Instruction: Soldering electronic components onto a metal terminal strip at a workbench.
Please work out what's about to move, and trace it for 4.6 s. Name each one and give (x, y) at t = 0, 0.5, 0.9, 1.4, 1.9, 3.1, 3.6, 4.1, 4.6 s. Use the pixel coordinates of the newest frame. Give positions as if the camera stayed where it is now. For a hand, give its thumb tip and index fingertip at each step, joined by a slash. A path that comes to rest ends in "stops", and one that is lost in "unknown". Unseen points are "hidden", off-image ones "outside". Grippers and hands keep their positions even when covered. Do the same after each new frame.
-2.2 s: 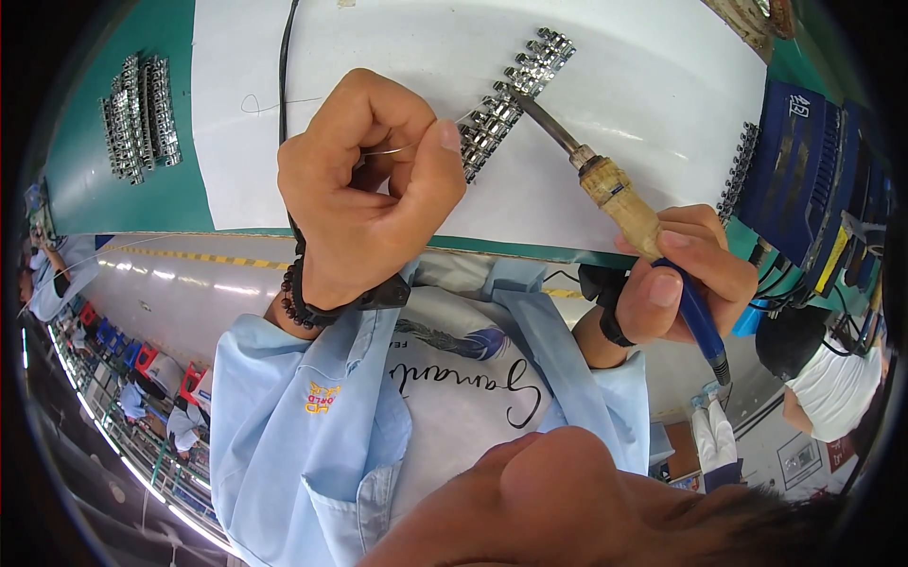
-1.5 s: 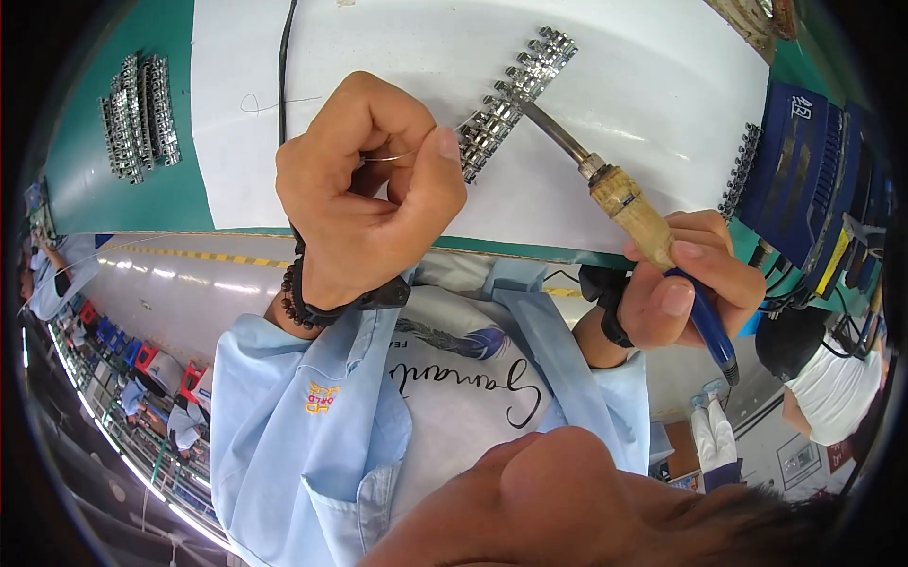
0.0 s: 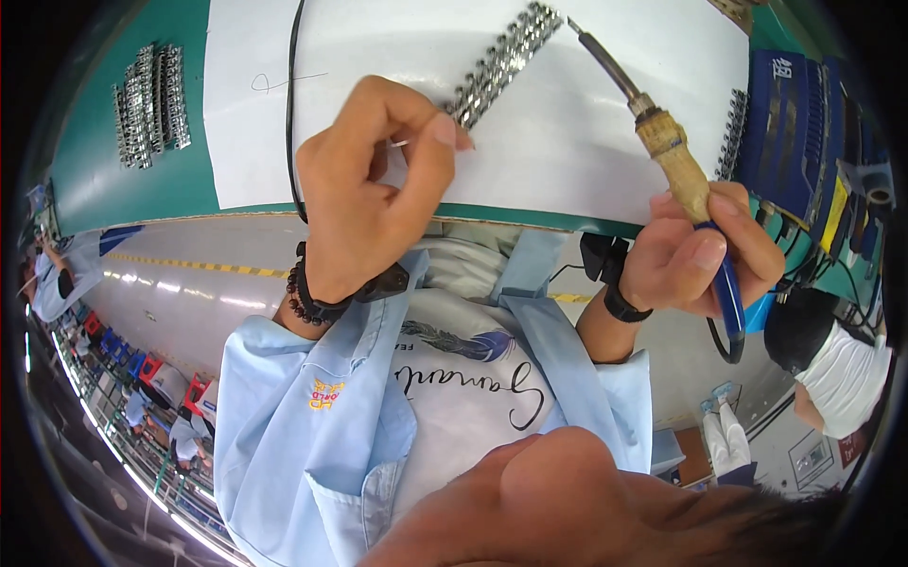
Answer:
soldering iron with blue handle: (678, 167) (483, 541) outside hidden hidden (858, 293) hidden (758, 38) (856, 135)
thin solder wire: (414, 140) (267, 433) outside outside hidden (259, 138) (169, 115) (282, 72) (97, 161)
metal terminal strip: (502, 64) (502, 64) (502, 64) (502, 64) (502, 64) (503, 28) stops
left hand: (448, 131)/(433, 137) (283, 450)/(282, 433) outside outside unknown
right hand: (713, 241)/(744, 202) (458, 498)/(461, 525) outside outside unknown

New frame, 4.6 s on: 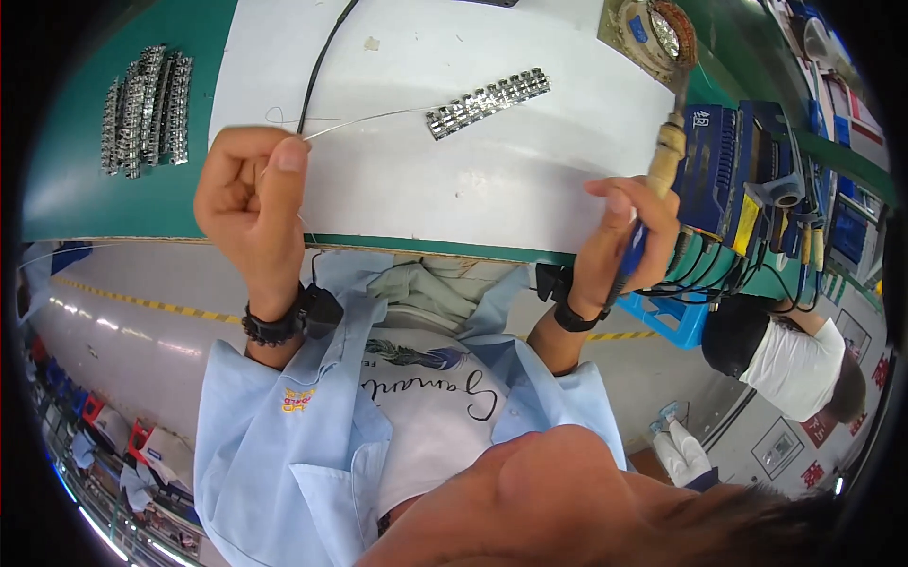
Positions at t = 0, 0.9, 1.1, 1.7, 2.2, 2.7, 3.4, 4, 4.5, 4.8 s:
soldering iron with blue handle: (663, 170) (571, 122) (547, 115) (525, 109) (525, 111) (541, 119) (534, 112) (541, 121) (528, 115) (526, 114)
thin solder wire: (311, 137) (393, 87) (387, 82) stops
left hand: (290, 147)/(286, 155) (390, 81)/(364, 93) (383, 76)/(361, 87) (374, 81)/(355, 91) (381, 81)/(362, 93) (380, 83)/(360, 95) (381, 81)/(362, 92) (377, 82)/(355, 95) (379, 81)/(359, 94) (381, 83)/(364, 93)
right hand: (614, 186)/(630, 178) (569, 157)/(591, 136) (548, 147)/(566, 124) (525, 137)/(538, 114) (527, 139)/(534, 114) (544, 145)/(560, 127) (532, 138)/(547, 122) (547, 150)/(561, 134) (530, 143)/(548, 128) (527, 142)/(543, 124)

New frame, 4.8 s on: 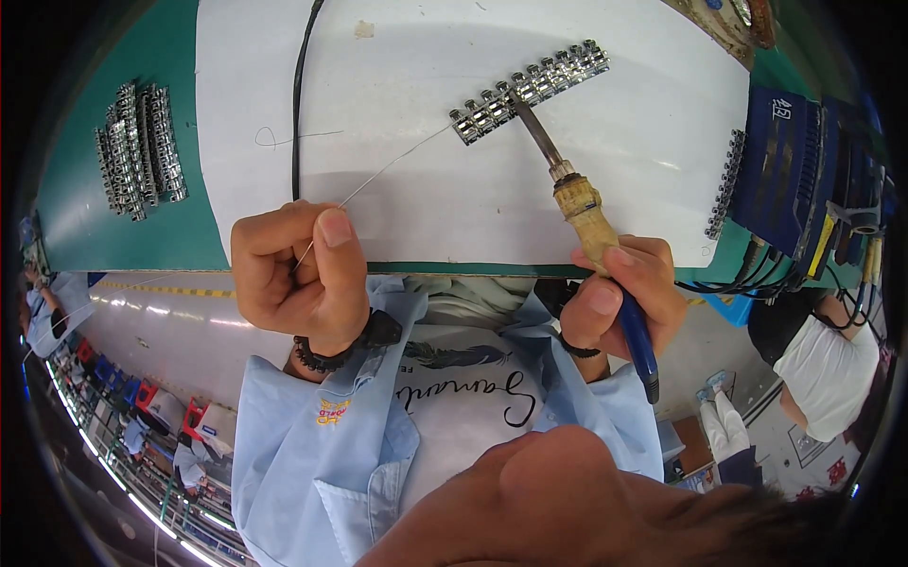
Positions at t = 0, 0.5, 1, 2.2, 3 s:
soldering iron with blue handle: (590, 225) (590, 227) (589, 225) (584, 228) (595, 251)
thin solder wire: (343, 204) (341, 212) (343, 208) (342, 209) (324, 219)
left hand: (332, 205)/(310, 226) (330, 212)/(306, 232) (330, 208)/(308, 229) (329, 211)/(306, 233) (309, 217)/(293, 233)
right hand: (588, 292)/(616, 244) (588, 296)/(618, 246) (586, 294)/(615, 247) (583, 293)/(610, 250) (583, 332)/(619, 281)

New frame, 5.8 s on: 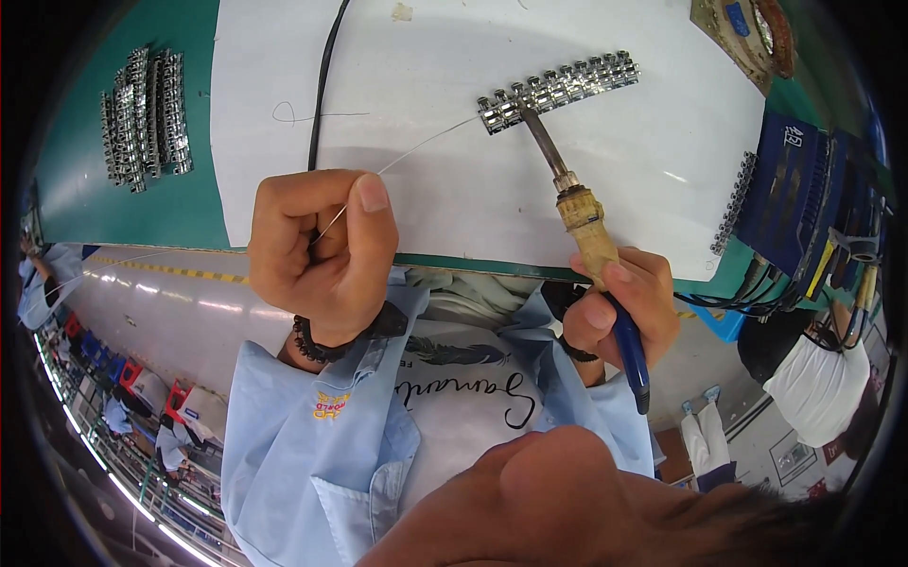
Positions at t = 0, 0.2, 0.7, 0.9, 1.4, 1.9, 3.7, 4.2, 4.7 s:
soldering iron with blue handle: (590, 238) (590, 243) (578, 265) (571, 264) (568, 254) (571, 259) (557, 271) (532, 259) (525, 262)
thin solder wire: (380, 173) (357, 183) (352, 197) (354, 197) (369, 182) (361, 187) (359, 188) stops
left hand: (368, 177)/(348, 198) (353, 183)/(333, 204) (345, 198)/(325, 221) (346, 196)/(325, 219) (357, 186)/(340, 206) (351, 189)/(335, 211) (350, 193)/(331, 213) (348, 191)/(329, 212) (342, 194)/(327, 210)
right hand: (585, 309)/(610, 255) (585, 313)/(615, 263) (570, 336)/(601, 291) (562, 329)/(593, 284) (561, 317)/(589, 273) (567, 326)/(591, 287) (553, 343)/(580, 294) (523, 322)/(552, 282) unknown

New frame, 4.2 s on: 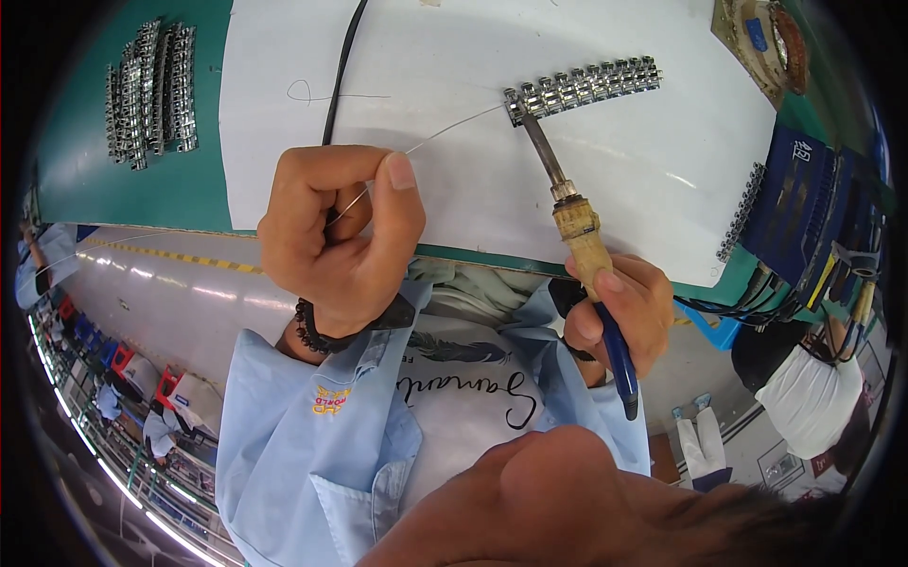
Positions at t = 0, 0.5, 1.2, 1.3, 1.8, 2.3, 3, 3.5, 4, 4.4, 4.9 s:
soldering iron with blue handle: (585, 244) (578, 246) (568, 250) (576, 262) (608, 287) (611, 300) (707, 321) (713, 305) (707, 331) (698, 399) (757, 500)
thin solder wire: (409, 152) (404, 153) (405, 151) (394, 158) (429, 174) (407, 191) (542, 212) (547, 182) (536, 217) (397, 340) (46, 313)
metal terminal strip: (582, 88) (582, 88) (582, 88) (582, 88) (582, 88) (582, 88) (582, 88) (587, 89) (583, 90) (553, 73) (166, 57)
left hand: (397, 158)/(376, 178) (390, 162)/(373, 176) (394, 161)/(378, 175) (385, 168)/(368, 182) (415, 185)/(399, 204) (396, 192)/(377, 214) (571, 192)/(550, 172) (573, 171)/(563, 148) (569, 195)/(567, 168) (451, 306)/(414, 281) unknown

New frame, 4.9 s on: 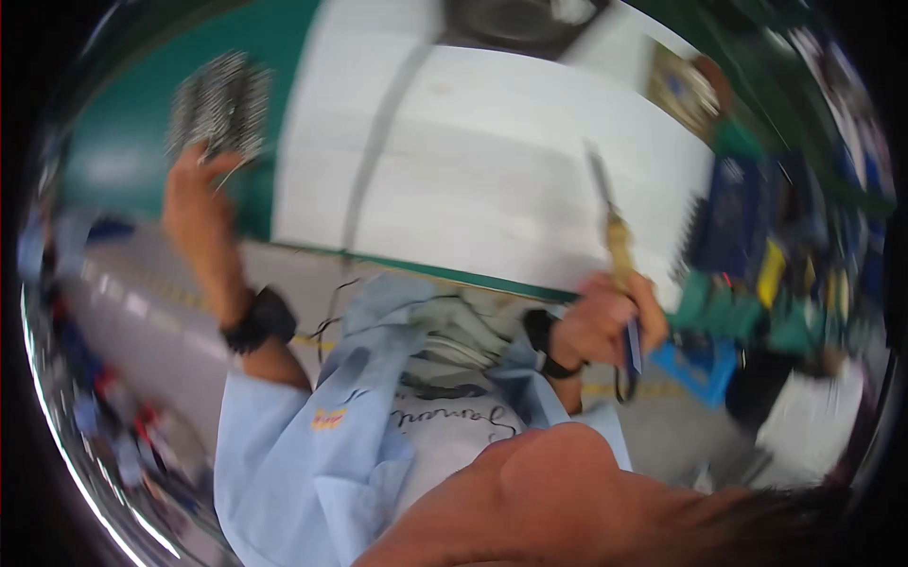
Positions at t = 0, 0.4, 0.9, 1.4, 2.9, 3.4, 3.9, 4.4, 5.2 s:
soldering iron with blue handle: (620, 255) (728, 269) (685, 276) (703, 247) (685, 221) (669, 209) (659, 213) (674, 220) (648, 191)
thin solder wire: (234, 170) (342, 207) (463, 299) (496, 272) (614, 225) (620, 224) (573, 212) (588, 187) (589, 154)
metal terminal strip: (227, 111) (192, 119) stops
metal terminal strip: (688, 241) (688, 241) (710, 244) (653, 214) (557, 176) (543, 173) stops
left hand: (211, 166)/(210, 151) (317, 188)/(326, 215) (454, 306)/(441, 314) (491, 279)/(478, 292) (602, 229)/(610, 225) (608, 227)/(615, 219) (572, 211)/(564, 209) (583, 191)/(581, 191) (583, 158)/(584, 156)
right hand: (622, 303)/(640, 277) (699, 275)/(710, 265) (663, 313)/(674, 305) (645, 294)/(682, 288) (659, 241)/(673, 232) (641, 240)/(658, 226) (630, 233)/(643, 230) (672, 248)/(676, 228) (656, 216)/(660, 199)

